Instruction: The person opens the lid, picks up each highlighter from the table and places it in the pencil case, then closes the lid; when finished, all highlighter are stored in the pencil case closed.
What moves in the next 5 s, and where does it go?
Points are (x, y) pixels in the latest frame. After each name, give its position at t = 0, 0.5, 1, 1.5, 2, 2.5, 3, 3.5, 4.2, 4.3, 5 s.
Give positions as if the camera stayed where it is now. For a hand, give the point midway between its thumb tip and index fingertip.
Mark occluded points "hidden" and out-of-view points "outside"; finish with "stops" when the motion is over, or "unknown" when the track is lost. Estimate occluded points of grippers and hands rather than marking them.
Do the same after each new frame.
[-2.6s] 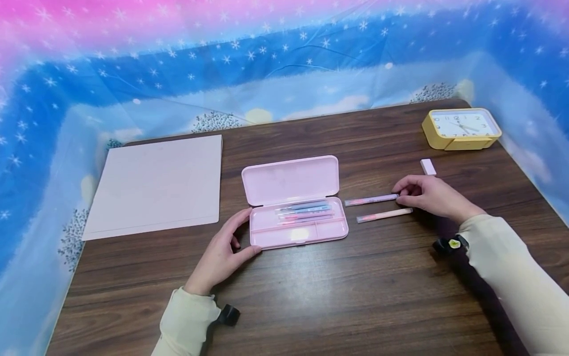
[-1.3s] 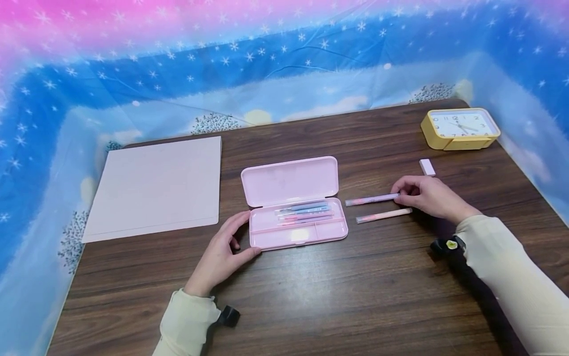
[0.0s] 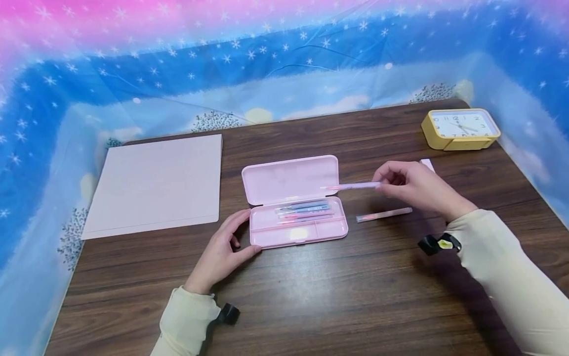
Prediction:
purple and pink highlighter: (352, 186) (316, 206) (293, 227) (286, 237) stops
peach and pink highlighter: (384, 215) (384, 215) (384, 215) (384, 215) (384, 215) (384, 215) (384, 215) (384, 215) (383, 213) (383, 213) (390, 197)
right hand: (366, 187) (333, 202) (312, 219) (304, 223) (326, 210) (375, 198) (402, 204) (400, 208) (396, 209) (395, 210) (404, 198)

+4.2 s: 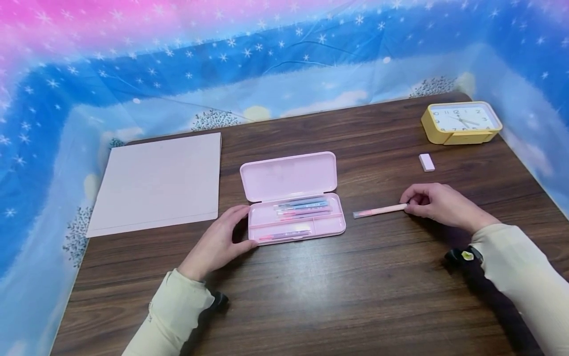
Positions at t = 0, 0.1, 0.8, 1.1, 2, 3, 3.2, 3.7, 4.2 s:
peach and pink highlighter: (380, 210) (380, 210) (386, 194) (368, 190) (300, 216) (284, 229) stops
right hand: (393, 205) (393, 206) (401, 194) (386, 192) (318, 212) (300, 219) (302, 212) (319, 169) (326, 157)

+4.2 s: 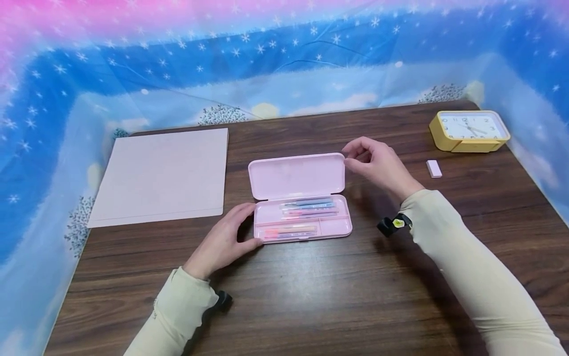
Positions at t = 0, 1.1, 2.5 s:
pink pencil case with hinged lid: (300, 198) (300, 202) (303, 218)
right hand: (336, 158) (338, 172) (332, 206)

